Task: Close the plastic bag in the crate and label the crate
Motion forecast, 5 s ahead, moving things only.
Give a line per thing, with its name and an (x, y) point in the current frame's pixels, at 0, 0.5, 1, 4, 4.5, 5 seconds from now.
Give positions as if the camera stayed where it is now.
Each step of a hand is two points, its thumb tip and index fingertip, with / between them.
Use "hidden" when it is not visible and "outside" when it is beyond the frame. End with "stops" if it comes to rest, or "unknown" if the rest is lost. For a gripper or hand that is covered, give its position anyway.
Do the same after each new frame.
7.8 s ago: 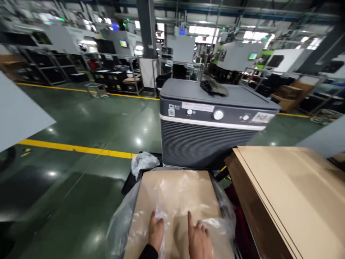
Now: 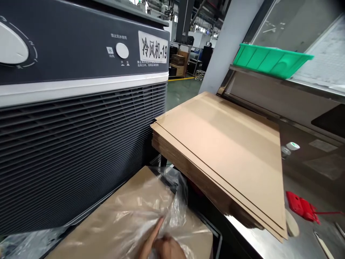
clear plastic bag: (148, 223) (140, 224) (131, 230) (127, 230) (127, 236) (136, 239)
right hand: (158, 252)/(153, 244) (186, 206)/(194, 190) (158, 236)/(149, 212) unknown

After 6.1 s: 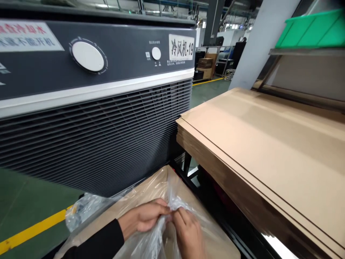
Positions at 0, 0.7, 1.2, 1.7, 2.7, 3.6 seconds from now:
clear plastic bag: (159, 227) (156, 231) (158, 232) (157, 230) (160, 221) (135, 228)
left hand: (173, 214)/(169, 213) (164, 206)/(161, 215) (159, 197)/(157, 204) (161, 195)/(159, 201) (164, 194)/(160, 196) (151, 208)/(153, 220)
right hand: (176, 219)/(172, 221) (183, 246)/(176, 247) (185, 240)/(179, 243) (190, 250)/(183, 247) (185, 240)/(183, 241) (159, 218)/(150, 201)

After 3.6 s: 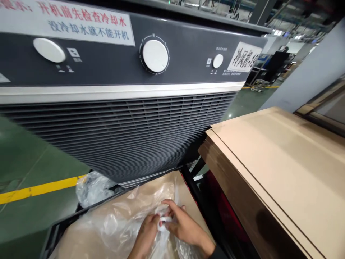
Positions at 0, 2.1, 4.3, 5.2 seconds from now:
clear plastic bag: (143, 227) (144, 258) outside outside
right hand: (167, 225)/(161, 204) outside outside outside

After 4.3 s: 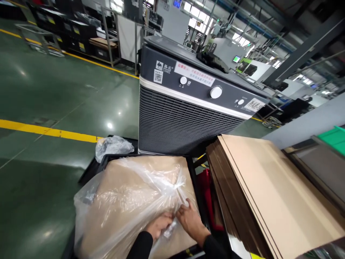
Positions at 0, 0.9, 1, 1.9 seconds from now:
clear plastic bag: (143, 205) (143, 204) (142, 201) (149, 195)
right hand: (178, 217)/(176, 218) (191, 215)/(184, 204) (188, 219)/(182, 210) (188, 213)/(188, 207)

